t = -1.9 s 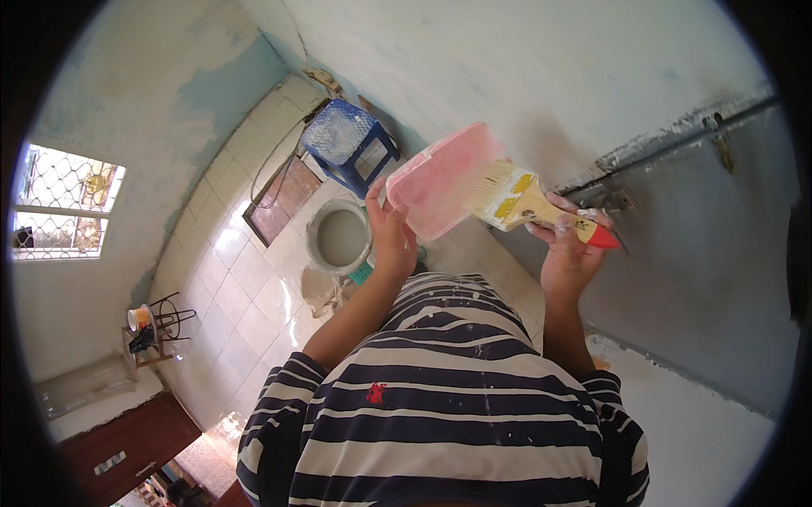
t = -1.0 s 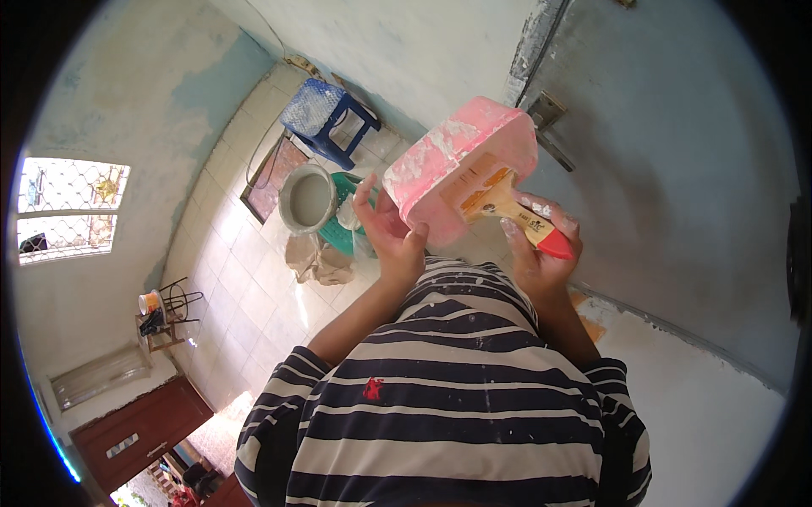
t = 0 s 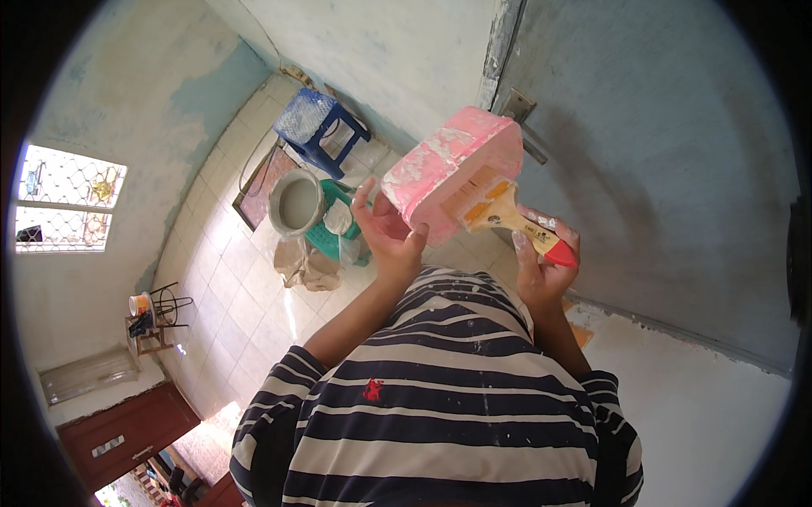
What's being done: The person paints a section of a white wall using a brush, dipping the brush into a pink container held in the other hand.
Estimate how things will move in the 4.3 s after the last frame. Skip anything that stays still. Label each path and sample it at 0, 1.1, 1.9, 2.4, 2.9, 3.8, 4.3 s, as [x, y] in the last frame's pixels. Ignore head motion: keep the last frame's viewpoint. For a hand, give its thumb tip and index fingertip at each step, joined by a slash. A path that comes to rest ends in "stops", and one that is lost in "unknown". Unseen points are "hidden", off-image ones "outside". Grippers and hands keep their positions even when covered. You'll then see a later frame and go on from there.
pink plastic container: [453, 174] [464, 182] [439, 178] [435, 181] [400, 148] [344, 119] [333, 126]
wooden paintbrush with red tip: [507, 214] [511, 219] [510, 225] [501, 203] [472, 107] outside outside
left hand: [425, 220]/[369, 180] [439, 233]/[379, 185] [423, 217]/[370, 184] [398, 198]/[379, 186] [360, 161]/[354, 156] [309, 137]/[309, 135] [298, 144]/[299, 143]
right hand: [517, 236]/[542, 220] [517, 239]/[541, 224] [520, 244]/[546, 232] [537, 218]/[546, 210] [515, 128]/[527, 118] outside outside

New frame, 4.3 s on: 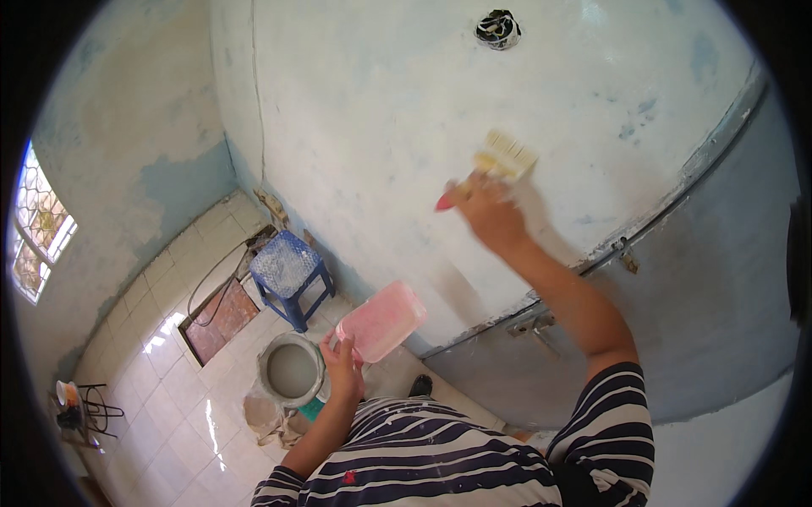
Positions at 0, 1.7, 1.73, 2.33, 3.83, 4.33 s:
pink plastic container: [382, 322] [362, 323] stops
wooden paintbrush with red tip: [488, 170] [458, 216] [463, 211] [514, 180] [549, 142] [530, 123]
left hand: [348, 337]/[335, 329] [328, 336]/[318, 329] stops
right hand: [475, 190]/[461, 175] [465, 223]/[467, 220] [470, 216]/[474, 215] [513, 199]/[513, 190] [542, 150]/[547, 137] [541, 118]/[545, 113]

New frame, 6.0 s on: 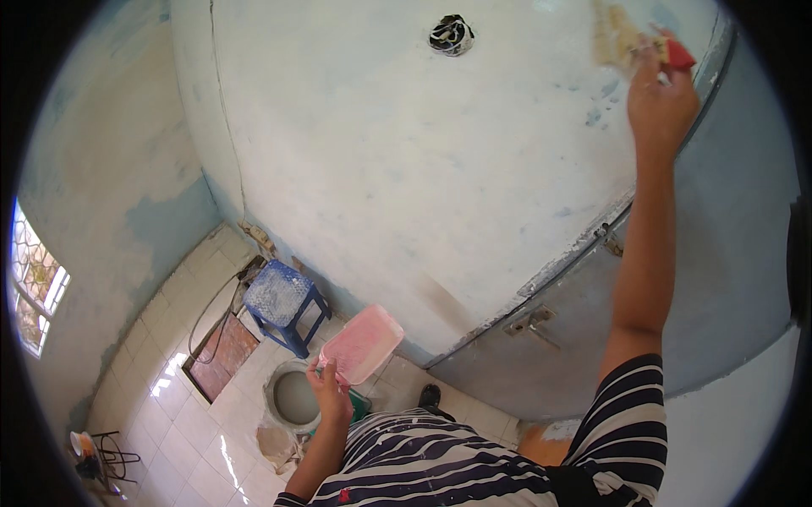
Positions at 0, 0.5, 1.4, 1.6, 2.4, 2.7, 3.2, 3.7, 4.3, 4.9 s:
pink plastic container: [363, 345] [365, 339] [362, 342] [357, 338] [371, 343] [399, 364] [461, 409] [415, 458] [264, 504] [205, 465]
wooden paintbrush with red tip: [638, 44] [433, 260] [418, 216] [557, 40] [433, 298] [518, 343] [529, 417] [465, 461] outside [216, 491]
left hand: [330, 361]/[322, 356] [334, 355]/[323, 350] [330, 360]/[319, 355] [328, 357]/[318, 353] [337, 361]/[328, 356] [362, 381]/[360, 365] [430, 431]/[414, 408] [388, 487]/[367, 468] outside/[234, 506] [186, 483]/[176, 464]
right hand: [636, 49]/[635, 45] [437, 258]/[434, 252] [421, 216]/[422, 215] [566, 25]/[571, 37] [439, 305]/[439, 299] [534, 356]/[541, 342] [554, 414]/[566, 403] [478, 457]/[478, 445] outside [226, 502]/[227, 495]

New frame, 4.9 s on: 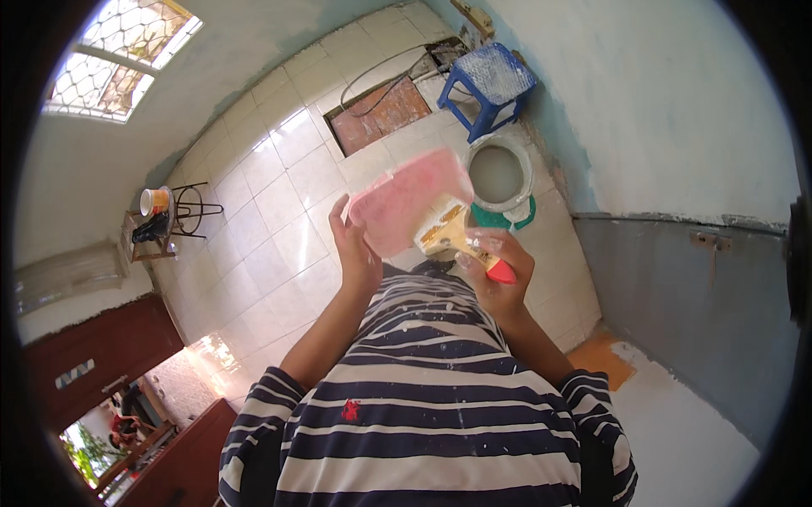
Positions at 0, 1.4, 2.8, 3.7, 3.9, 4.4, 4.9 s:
pink plastic container: [409, 203] [349, 26] outside outside outside [529, 6] [536, 17]
wooden paintbrush with red tip: [458, 237] [358, 42] [727, 130] hidden hidden hidden hidden
left hand: [365, 223]/[351, 196] [309, 33]/[306, 18] outside outside outside outside/[522, 1] outside/[524, 7]
right hand: [464, 256]/[482, 245] [360, 53]/[372, 48] [724, 138]/[726, 151] unknown

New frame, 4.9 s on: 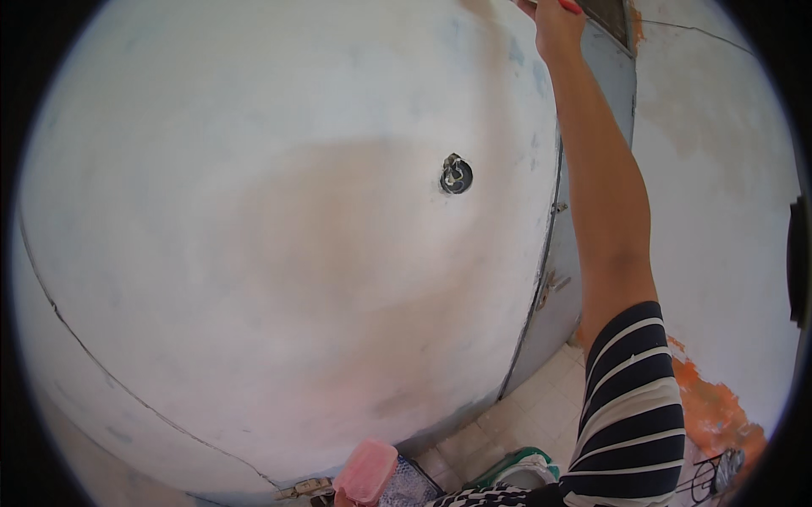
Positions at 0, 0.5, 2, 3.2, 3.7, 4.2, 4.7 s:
pink plastic container: [367, 472] [378, 472] [377, 484] [276, 506] [273, 504] [307, 492] [351, 471]
wooden paintbrush with red tip: [558, 4] [515, 215] [505, 207] outside outside [341, 485] [551, 154]
left hand: [343, 486]/[347, 477] [370, 492]/[351, 481] [356, 503]/[359, 490] outside outside outside/[280, 505] [323, 490]/[321, 484]
right hand: outside [541, 201]/[537, 208] [528, 211]/[524, 219] outside outside [363, 488]/[368, 471] [594, 178]/[584, 171]

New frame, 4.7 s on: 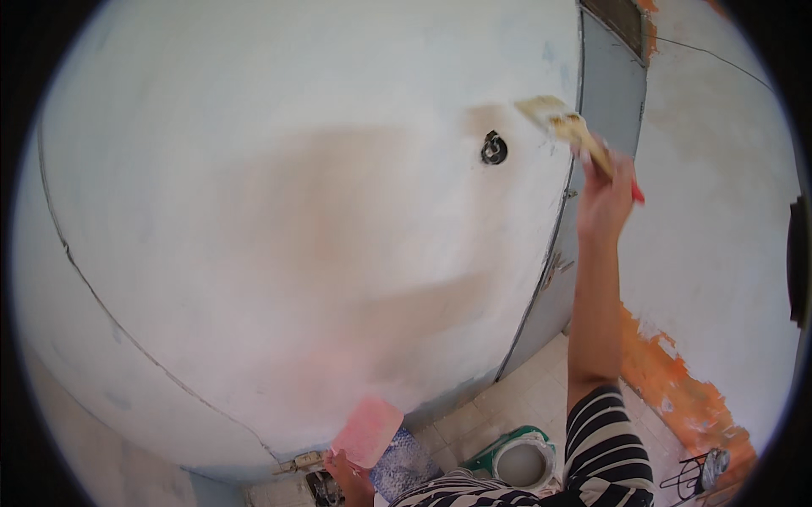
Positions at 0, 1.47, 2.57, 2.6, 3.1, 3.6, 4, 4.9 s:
wooden paintbrush with red tip: [577, 136] [519, 71] [541, 97] [545, 80] [511, 131] [516, 121] [534, 100] [476, 185]
left hand: [338, 453]/[334, 447] [362, 450]/[346, 451] [367, 451]/[350, 452] [366, 450]/[349, 452] [362, 465]/[344, 463] [366, 469]/[345, 468] stops
right hand: [609, 156]/[601, 151] [535, 57]/[530, 66] [560, 81]/[550, 88] [565, 66]/[554, 71] [527, 124]/[529, 136] [531, 122]/[530, 136] [549, 108]/[544, 119] [483, 181]/[484, 189]

